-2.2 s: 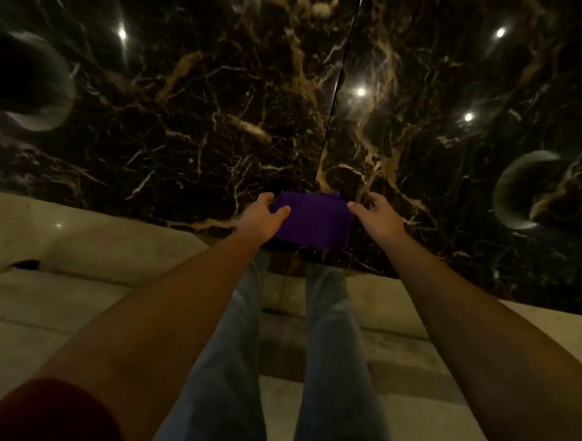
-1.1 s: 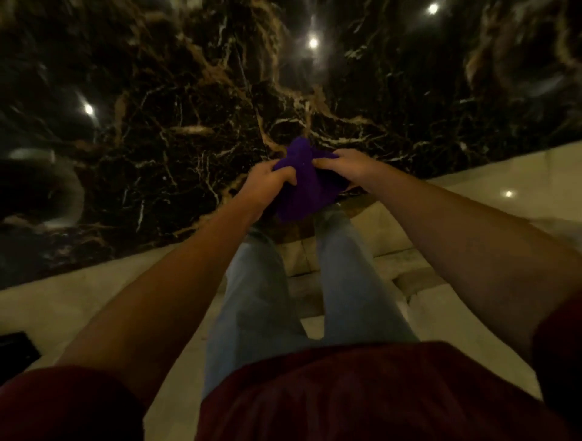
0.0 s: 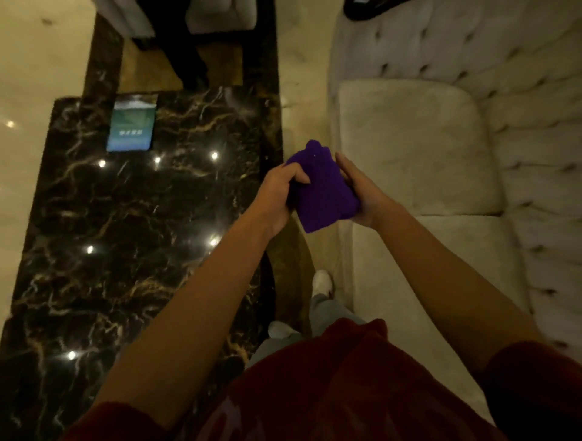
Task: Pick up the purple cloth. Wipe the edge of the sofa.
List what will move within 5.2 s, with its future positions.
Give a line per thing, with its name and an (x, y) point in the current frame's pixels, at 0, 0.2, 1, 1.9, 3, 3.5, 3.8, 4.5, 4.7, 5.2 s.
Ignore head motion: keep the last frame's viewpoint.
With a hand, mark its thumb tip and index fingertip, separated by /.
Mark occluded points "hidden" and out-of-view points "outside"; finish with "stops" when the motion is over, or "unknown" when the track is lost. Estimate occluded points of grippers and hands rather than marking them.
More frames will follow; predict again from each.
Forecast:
purple cloth: (322, 188) (366, 132) outside outside outside outside outside outside outside outside
left hand: (309, 183)/(318, 173) (358, 123)/(364, 115) outside outside outside outside/(348, 8) outside/(345, 10) outside/(343, 9) outside/(344, 9) outside
right hand: (335, 157)/(313, 176) (381, 102)/(353, 119) outside outside outside outside outside outside outside outside

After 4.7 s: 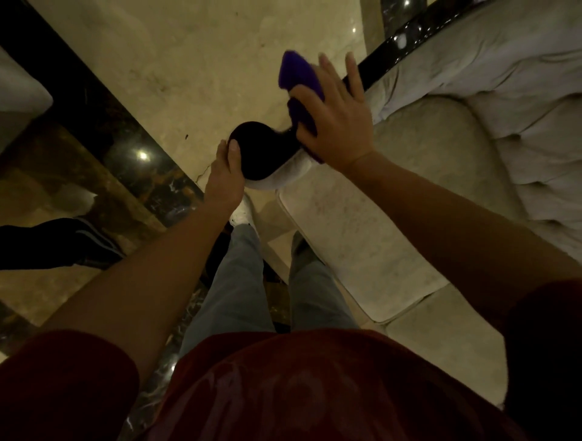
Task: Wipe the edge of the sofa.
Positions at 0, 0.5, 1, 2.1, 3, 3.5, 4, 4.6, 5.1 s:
purple cloth: (305, 93) (304, 101) (365, 36) (400, 17) outside outside outside outside outside
left hand: (235, 144)/(226, 141) (255, 140)/(242, 119) (287, 117)/(272, 95) (316, 84)/(313, 101) (424, 24)/(392, 32) (406, 11)/(385, 19) outside/(388, 23) (453, 10)/(412, 22) outside
right hand: (304, 108)/(305, 88) (283, 123)/(276, 111) (345, 66)/(346, 31) (362, 45)/(371, 23) outside outside outside outside outside

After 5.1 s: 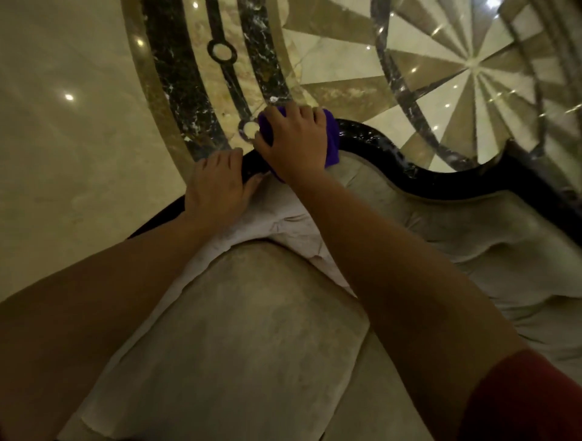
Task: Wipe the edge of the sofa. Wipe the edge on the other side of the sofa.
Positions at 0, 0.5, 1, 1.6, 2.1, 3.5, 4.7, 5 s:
purple cloth: (307, 132) (355, 122) (387, 150) (533, 144) (406, 167) outside outside outside
left hand: (259, 173)/(236, 160) (300, 126)/(290, 125) (354, 120)/(339, 119) (354, 123)/(333, 117) (363, 118)/(339, 116) outside outside outside
right hand: (259, 128)/(273, 112) (337, 109)/(353, 83) (381, 125)/(390, 120) (484, 165)/(473, 138) (391, 153)/(404, 136) outside outside outside

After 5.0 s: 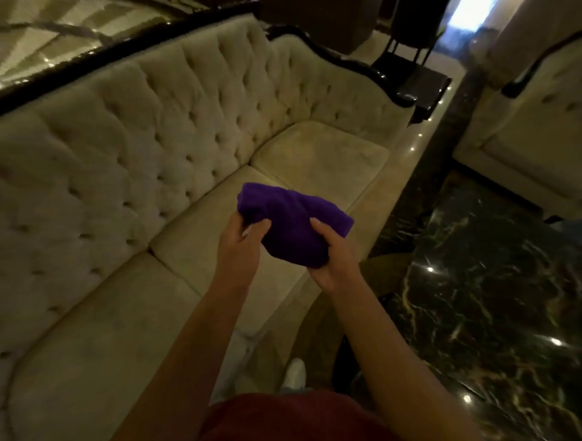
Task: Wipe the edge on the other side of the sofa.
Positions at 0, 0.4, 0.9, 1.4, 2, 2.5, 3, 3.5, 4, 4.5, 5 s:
purple cloth: (293, 224) (398, 182) (432, 119) (432, 69) (427, 59) (422, 63) (407, 89) (402, 84) (407, 93) (389, 80) (394, 84)
left hand: (267, 219)/(263, 198) (387, 162)/(384, 165) (429, 87)/(425, 92) (424, 42)/(426, 51) (408, 48)/(413, 52) (392, 71)/(389, 69) (387, 81)/(384, 78) (379, 75)/(372, 70) (371, 85)/(360, 82) (361, 80)/(350, 77) (362, 80)/(351, 78)
right hand: (305, 223)/(305, 212) (396, 175)/(398, 168) (447, 108)/(438, 115) (436, 62)/(427, 74) (429, 48)/(430, 49) (424, 62)/(423, 59) (404, 97)/(404, 91) (402, 81)/(399, 87) (407, 93)/(408, 95) (388, 73)/(385, 79) (392, 87)/(393, 84)

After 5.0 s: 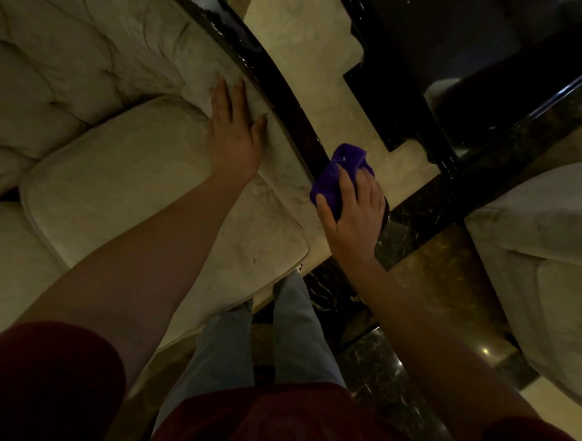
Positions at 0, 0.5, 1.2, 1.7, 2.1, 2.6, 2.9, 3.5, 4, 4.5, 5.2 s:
purple cloth: (341, 176) (292, 95) (262, 53) outside (239, 27) outside outside outside outside outside outside
left hand: (259, 113)/(234, 83) (244, 130)/(233, 85) (233, 123)/(231, 88) (201, 52)/(161, 27) (131, 7)/outside (130, 19)/outside (129, 28)/outside outside outside outside unknown
right hand: (324, 193)/(345, 168) (270, 94)/(302, 76) (238, 66)/(273, 28) (194, 12)/outside (224, 49)/outside outside outside outside outside outside outside

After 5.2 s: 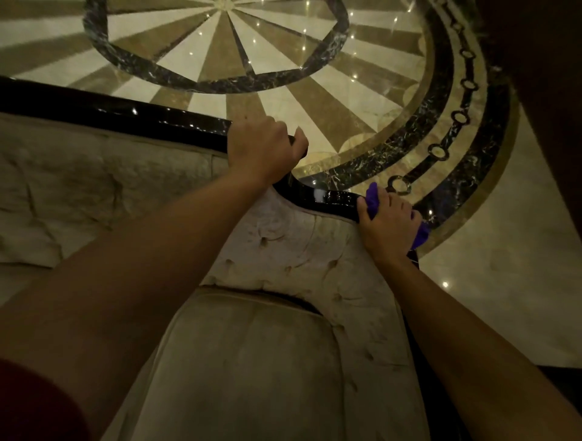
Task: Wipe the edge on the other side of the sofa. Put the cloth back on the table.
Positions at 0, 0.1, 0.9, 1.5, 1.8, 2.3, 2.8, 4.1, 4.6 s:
purple cloth: (391, 214) (383, 209) (289, 168) (373, 205) (351, 200) (328, 198) (410, 307) outside hidden
left hand: (298, 126)/(270, 145) (294, 126)/(269, 146) (291, 127)/(276, 147) (287, 127)/(271, 143) (288, 124)/(270, 142) (288, 125)/(269, 144) (308, 200)/(301, 163) unknown
right hand: (364, 199)/(383, 193) (356, 194)/(372, 186) (305, 149)/(289, 149) (335, 184)/(347, 186) (316, 180)/(321, 183) (301, 187)/(305, 183) (400, 274)/(412, 283) outside unknown

